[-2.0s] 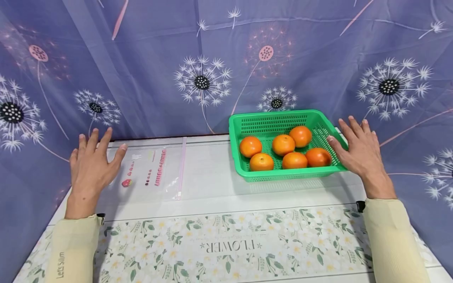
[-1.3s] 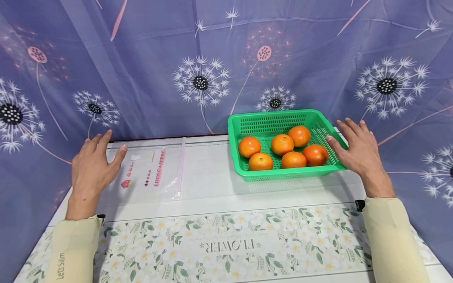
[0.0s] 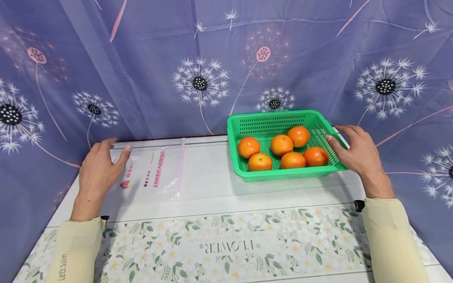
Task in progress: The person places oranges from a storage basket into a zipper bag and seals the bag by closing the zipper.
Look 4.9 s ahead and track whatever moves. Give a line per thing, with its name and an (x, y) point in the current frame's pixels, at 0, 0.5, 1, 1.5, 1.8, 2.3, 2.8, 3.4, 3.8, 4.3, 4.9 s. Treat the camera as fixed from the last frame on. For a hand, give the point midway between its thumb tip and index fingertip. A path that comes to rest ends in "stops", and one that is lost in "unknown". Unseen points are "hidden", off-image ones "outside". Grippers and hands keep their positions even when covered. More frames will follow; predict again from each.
left hand: (122, 143) (135, 145) (158, 148) (180, 150) (192, 149) (213, 147) (227, 147) (233, 147) stops

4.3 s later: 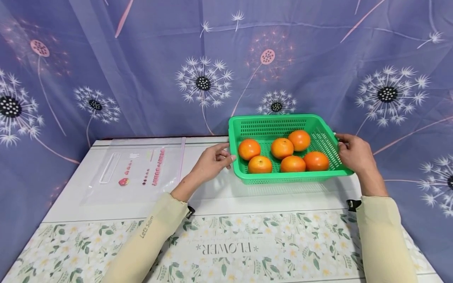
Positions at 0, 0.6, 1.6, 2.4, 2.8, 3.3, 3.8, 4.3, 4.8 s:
green plastic basket of oranges: (286, 150) (283, 151) (276, 151) (270, 152) (268, 152) (265, 151) (261, 151) (258, 151) (255, 151)
left hand: (235, 150) (233, 151) (223, 152) (217, 153) (213, 152) (210, 152) (206, 152) (203, 153) (199, 154)
right hand: (340, 138) (338, 138) (329, 141) (322, 141) (320, 141) (317, 142) (313, 142) (310, 141) (307, 141)

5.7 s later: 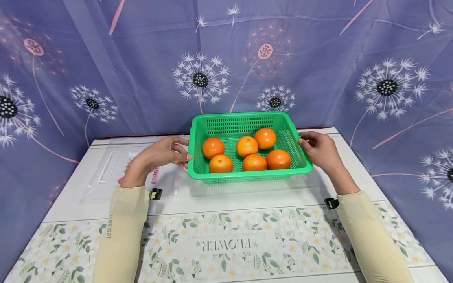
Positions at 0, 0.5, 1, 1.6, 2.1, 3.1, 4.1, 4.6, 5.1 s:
green plastic basket of oranges: (248, 148) (246, 148) (243, 148) (241, 147) (240, 147) stops
left hand: (193, 152) (189, 152) (188, 152) (186, 153) (185, 152) (178, 149) (174, 142) (176, 145) (178, 154)
right hand: (302, 137) (300, 136) (297, 136) (294, 136) stops

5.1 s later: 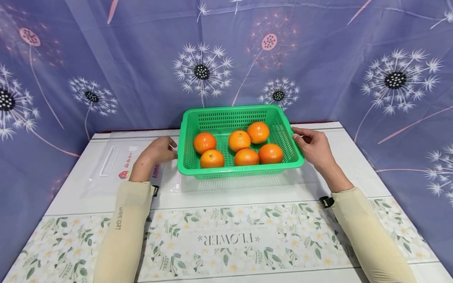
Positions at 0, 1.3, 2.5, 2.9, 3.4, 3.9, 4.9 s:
left hand: (179, 149) (179, 155) (178, 159) (178, 154) (173, 152) (171, 149) (168, 142)

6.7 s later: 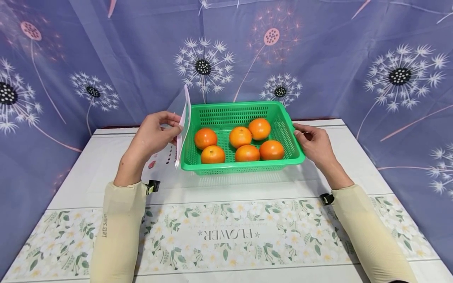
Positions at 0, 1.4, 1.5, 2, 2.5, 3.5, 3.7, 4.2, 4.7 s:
right hand: (296, 127) (300, 126) (299, 122) (283, 112) (258, 109) (205, 110) (200, 112) (196, 118) (194, 123)

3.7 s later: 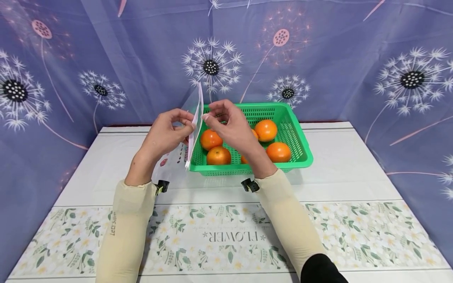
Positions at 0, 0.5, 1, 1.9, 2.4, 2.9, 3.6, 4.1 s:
left hand: (196, 124) (196, 123) (198, 125) (184, 123) (164, 119) (146, 120) (168, 118) (172, 119)
right hand: (208, 113) (204, 119) (201, 124) (205, 129) (208, 132) (210, 130) (206, 129) (205, 130)

